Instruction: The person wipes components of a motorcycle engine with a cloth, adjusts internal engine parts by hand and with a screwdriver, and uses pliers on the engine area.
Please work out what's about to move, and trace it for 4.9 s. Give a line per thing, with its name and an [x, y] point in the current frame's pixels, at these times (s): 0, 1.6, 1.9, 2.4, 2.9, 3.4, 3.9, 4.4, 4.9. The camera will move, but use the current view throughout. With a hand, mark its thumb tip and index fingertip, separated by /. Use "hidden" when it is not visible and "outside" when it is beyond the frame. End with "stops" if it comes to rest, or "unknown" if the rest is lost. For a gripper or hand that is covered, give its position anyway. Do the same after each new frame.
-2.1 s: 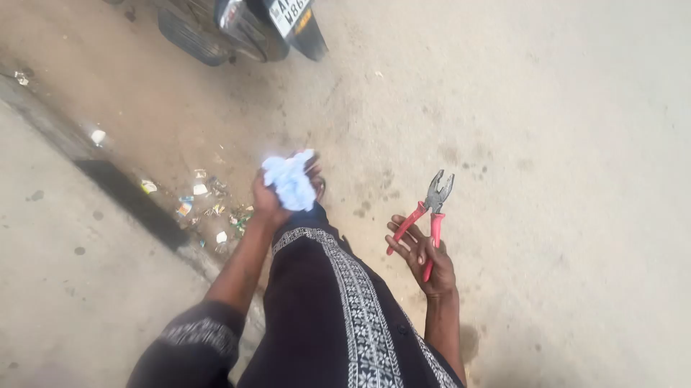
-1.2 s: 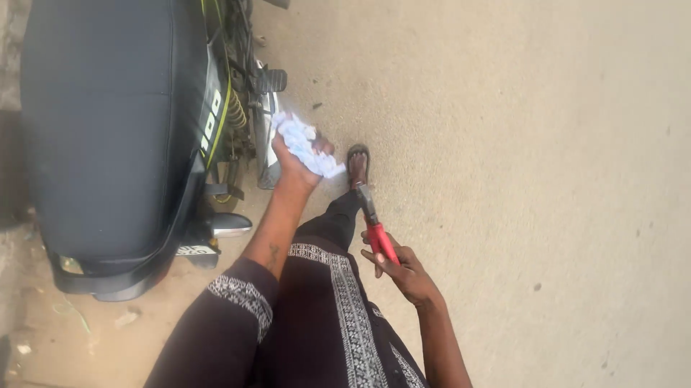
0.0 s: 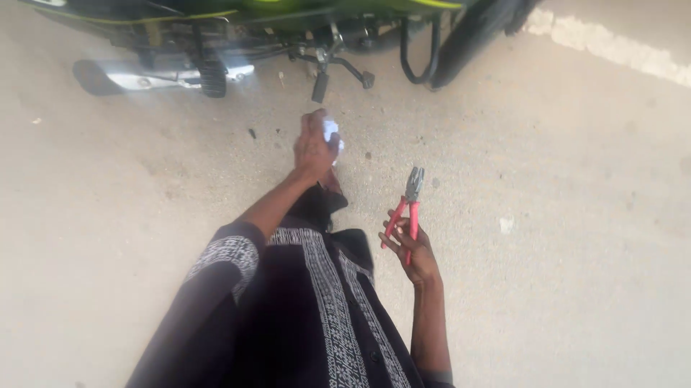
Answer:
crumpled light blue cloth: [331, 135] hidden [259, 167] [258, 151] [245, 158] [249, 166] stops
red-handled pliers: [409, 204] [378, 187] [372, 185] [374, 163] [372, 138] [363, 127] [363, 136] [367, 138] [378, 149]
kick-start lever with rubber grip: [335, 34] hidden [277, 144] [302, 125] [292, 120] [294, 130] stops
right hand: [397, 235]/[397, 226] [374, 193]/[373, 189] [371, 194]/[369, 191] [366, 143]/[357, 142] [358, 107]/[348, 104] [354, 97]/[333, 84] [355, 98]/[335, 89] [365, 103]/[344, 106] [378, 116]/[354, 117]

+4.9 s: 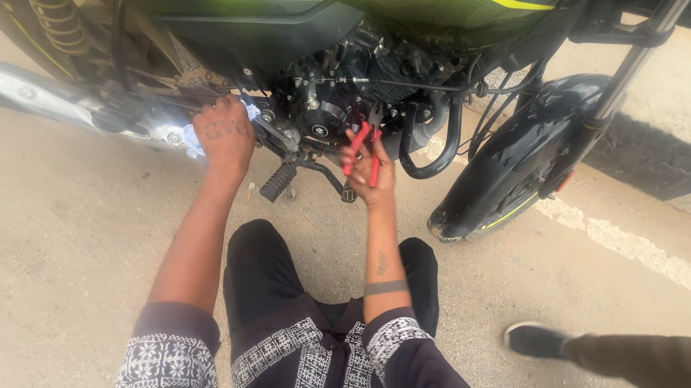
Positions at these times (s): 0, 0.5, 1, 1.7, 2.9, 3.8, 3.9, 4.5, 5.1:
crumpled light blue cloth: [192, 139] [194, 140] [199, 141] [179, 142] [179, 149] [181, 149] [180, 149] [172, 144] [178, 154]
red-handled pliers: [369, 135] [379, 162] [386, 138] [369, 202] [316, 271] stops
kick-start lever with rubber grip: [270, 129] [272, 130] [274, 128] [256, 122] [253, 129] [255, 131] [254, 129] [248, 125] [249, 131]
left hand: [236, 116]/[233, 112] [235, 116]/[234, 110] [241, 119]/[236, 104] [220, 123]/[217, 113] [216, 125]/[215, 120] [217, 126]/[214, 118] [217, 126]/[214, 118] [212, 126]/[207, 118] [210, 125]/[209, 120]
right hand: [378, 136]/[347, 131] [373, 174]/[373, 161] [373, 164]/[405, 140] [356, 207]/[374, 205] [376, 109]/[375, 111] [375, 117]/[383, 110] [376, 115]/[380, 110] [374, 107]/[390, 97] [380, 105]/[377, 104]

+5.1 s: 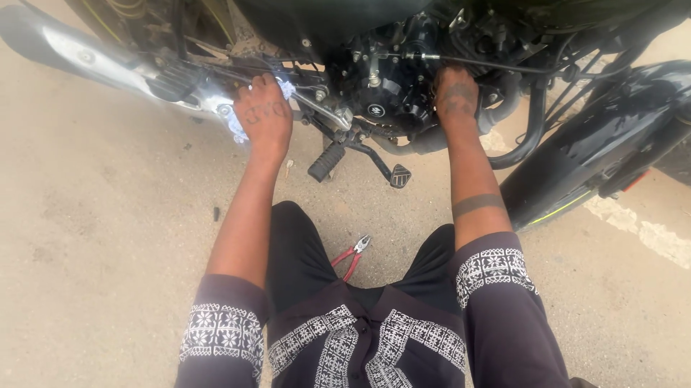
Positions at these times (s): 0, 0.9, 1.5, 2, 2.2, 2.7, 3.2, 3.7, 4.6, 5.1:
crumpled light blue cloth: [236, 124] [235, 118] [239, 119] [237, 121] [235, 121] [235, 127] [232, 127] [229, 123] [301, 143] [365, 207]
oil dipstick with black cap: hidden hidden hidden hidden hidden hidden hidden hidden [445, 83] [446, 164]
left hand: [271, 95]/[270, 88] [272, 93]/[271, 87] [279, 94]/[275, 86] [275, 95]/[273, 87] [272, 95]/[271, 87] [269, 92]/[266, 87] [269, 97]/[262, 86] [263, 93]/[260, 85] [303, 116]/[290, 103] [372, 199]/[376, 196]
right hand: [444, 84]/[440, 82] [444, 82]/[445, 72] [444, 87]/[442, 81] [435, 92]/[446, 75] [433, 89]/[444, 76] [439, 77]/[438, 73] [427, 81]/[441, 74] [428, 82]/[442, 74] [457, 95]/[472, 72] [455, 200]/[469, 195]

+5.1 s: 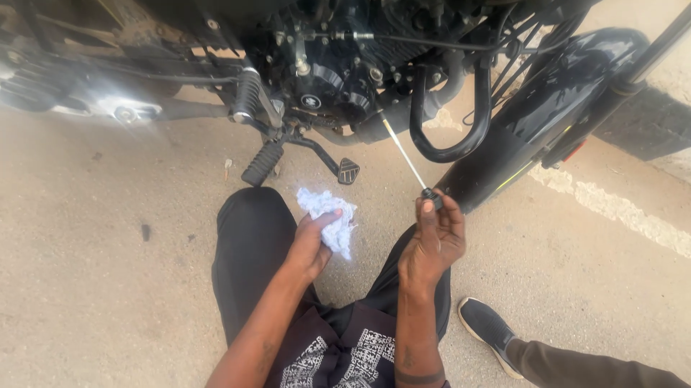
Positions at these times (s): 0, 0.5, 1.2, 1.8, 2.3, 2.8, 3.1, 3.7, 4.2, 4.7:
crumpled light blue cloth: [330, 219] [340, 226] [352, 237] [292, 175] [345, 206] [361, 205] [360, 212] [307, 158] [366, 222] [376, 240]
oil dipstick with black cap: [411, 167] [361, 219] [326, 221] [383, 250] [381, 202] [364, 172] [345, 185] [393, 241] [405, 207] [369, 202]
left hand: [337, 210]/[340, 204] [351, 232]/[347, 215] [363, 243]/[355, 235] [317, 173]/[296, 166] [359, 201]/[347, 192] [341, 199]/[361, 200] [354, 218]/[360, 212] [298, 160]/[294, 158] [370, 215]/[366, 210] [383, 237]/[389, 237]
right hand: [426, 205]/[438, 198] [374, 248]/[368, 237] [354, 260]/[361, 243] [393, 275]/[402, 265] [387, 233]/[378, 226] [376, 218]/[369, 219] [366, 224]/[362, 228] [404, 269]/[387, 264] [415, 239]/[392, 232] [402, 231]/[393, 238]

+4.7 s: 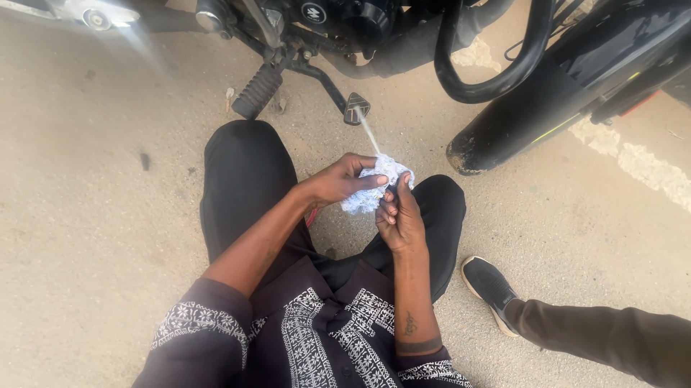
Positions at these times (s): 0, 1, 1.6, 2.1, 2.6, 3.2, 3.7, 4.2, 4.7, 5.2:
crumpled light blue cloth: [376, 183] [352, 149] [393, 191] [354, 219] [350, 145] outside outside [399, 13] [376, 30] [333, 130]
oil dipstick with black cap: [374, 142] [367, 179] [427, 155] [373, 131] [322, 113] [292, 90] [308, 92] [309, 96] [317, 91] [327, 98]
left hand: [383, 180]/[391, 182] [359, 131]/[358, 132] [400, 204]/[396, 191] [376, 160]/[379, 158] [335, 143]/[343, 142] [308, 124]/[318, 123] [316, 126]/[325, 125] [314, 128]/[324, 128] [321, 129]/[329, 125] [326, 125]/[330, 124]
right hand: [407, 177]/[397, 184] [381, 207]/[372, 210] [422, 168]/[413, 172] [370, 174]/[372, 172] [354, 142]/[359, 128] [403, 4]/outside outside outside outside [349, 100]/[339, 95]

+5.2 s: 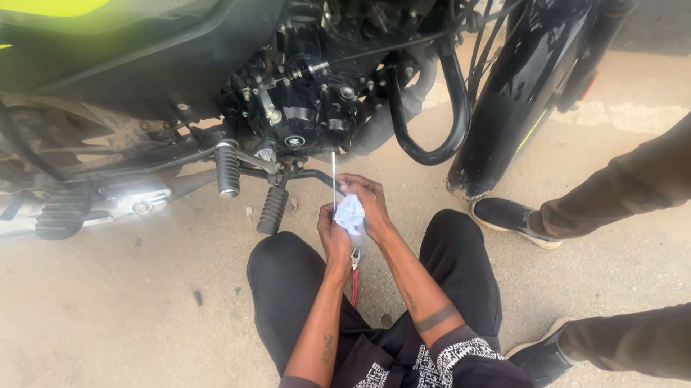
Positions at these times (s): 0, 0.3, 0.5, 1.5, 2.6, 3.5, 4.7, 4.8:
crumpled light blue cloth: [350, 213] [352, 209] [352, 209] [351, 210] [349, 208] [326, 97] [342, 225] [350, 222]
oil dipstick with black cap: [334, 188] [342, 186] [342, 184] [341, 186] [343, 183] [316, 180] [403, 188] [375, 207]
left hand: [341, 210]/[343, 207] [345, 211]/[345, 206] [346, 211]/[343, 206] [346, 212]/[341, 208] [343, 212]/[342, 208] [324, 205]/[326, 201] [345, 225]/[331, 203] [346, 227]/[335, 206]
right hand: [353, 185]/[342, 183] [348, 181]/[338, 178] [348, 180]/[338, 179] [349, 182]/[339, 181] [353, 182]/[341, 181] [339, 92]/[330, 81] [408, 222]/[406, 214] [389, 231]/[384, 223]

